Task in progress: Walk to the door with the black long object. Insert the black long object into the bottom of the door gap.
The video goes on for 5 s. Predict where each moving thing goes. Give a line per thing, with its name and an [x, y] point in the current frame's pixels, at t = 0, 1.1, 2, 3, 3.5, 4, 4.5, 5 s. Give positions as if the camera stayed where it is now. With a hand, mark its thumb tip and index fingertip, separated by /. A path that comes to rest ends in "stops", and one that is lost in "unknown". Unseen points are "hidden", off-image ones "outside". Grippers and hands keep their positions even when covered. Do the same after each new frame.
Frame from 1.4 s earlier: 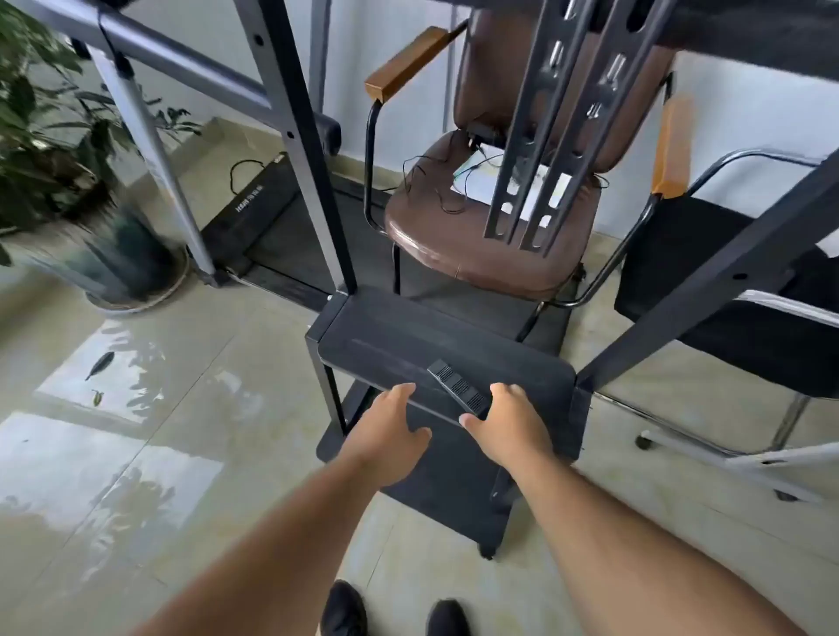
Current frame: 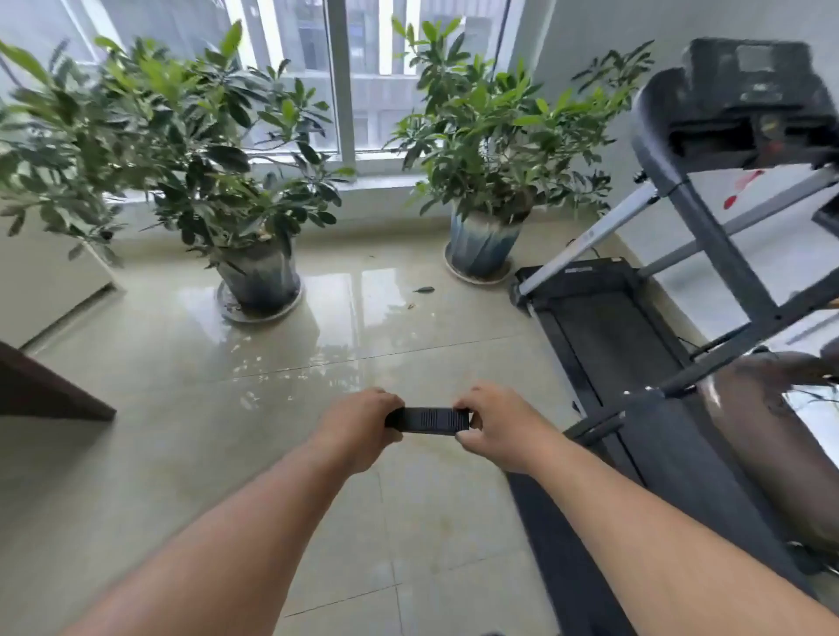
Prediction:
black ribbed door wedge: [429, 420] outside outside outside [39, 443] [45, 441] stops
left hand: [405, 429]/[405, 419] outside outside outside [21, 447]/[32, 435] [36, 444]/[39, 443] [47, 448]/[46, 440] [38, 455]/[44, 445]
right hand: [465, 430]/[462, 417] outside outside [1, 428]/[6, 426] [52, 443]/[55, 439] [46, 452]/[57, 442] [54, 457]/[48, 447] [37, 401]/[68, 374]

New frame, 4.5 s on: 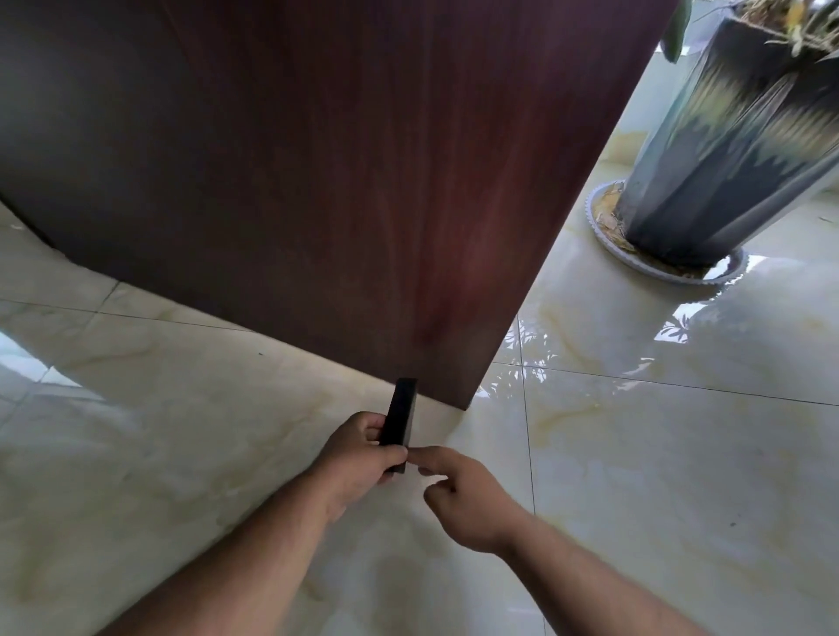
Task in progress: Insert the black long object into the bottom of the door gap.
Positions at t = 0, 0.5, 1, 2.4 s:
black ribbed door wedge: [399, 422] [380, 425] [374, 416] [386, 403]
left hand: [403, 449]/[393, 426] [365, 453]/[367, 427] [360, 436]/[360, 421] [385, 421]/[373, 412]
right hand: [439, 487]/[406, 447] [489, 336]/[546, 284] [509, 296]/[522, 265] [511, 296]/[524, 264]

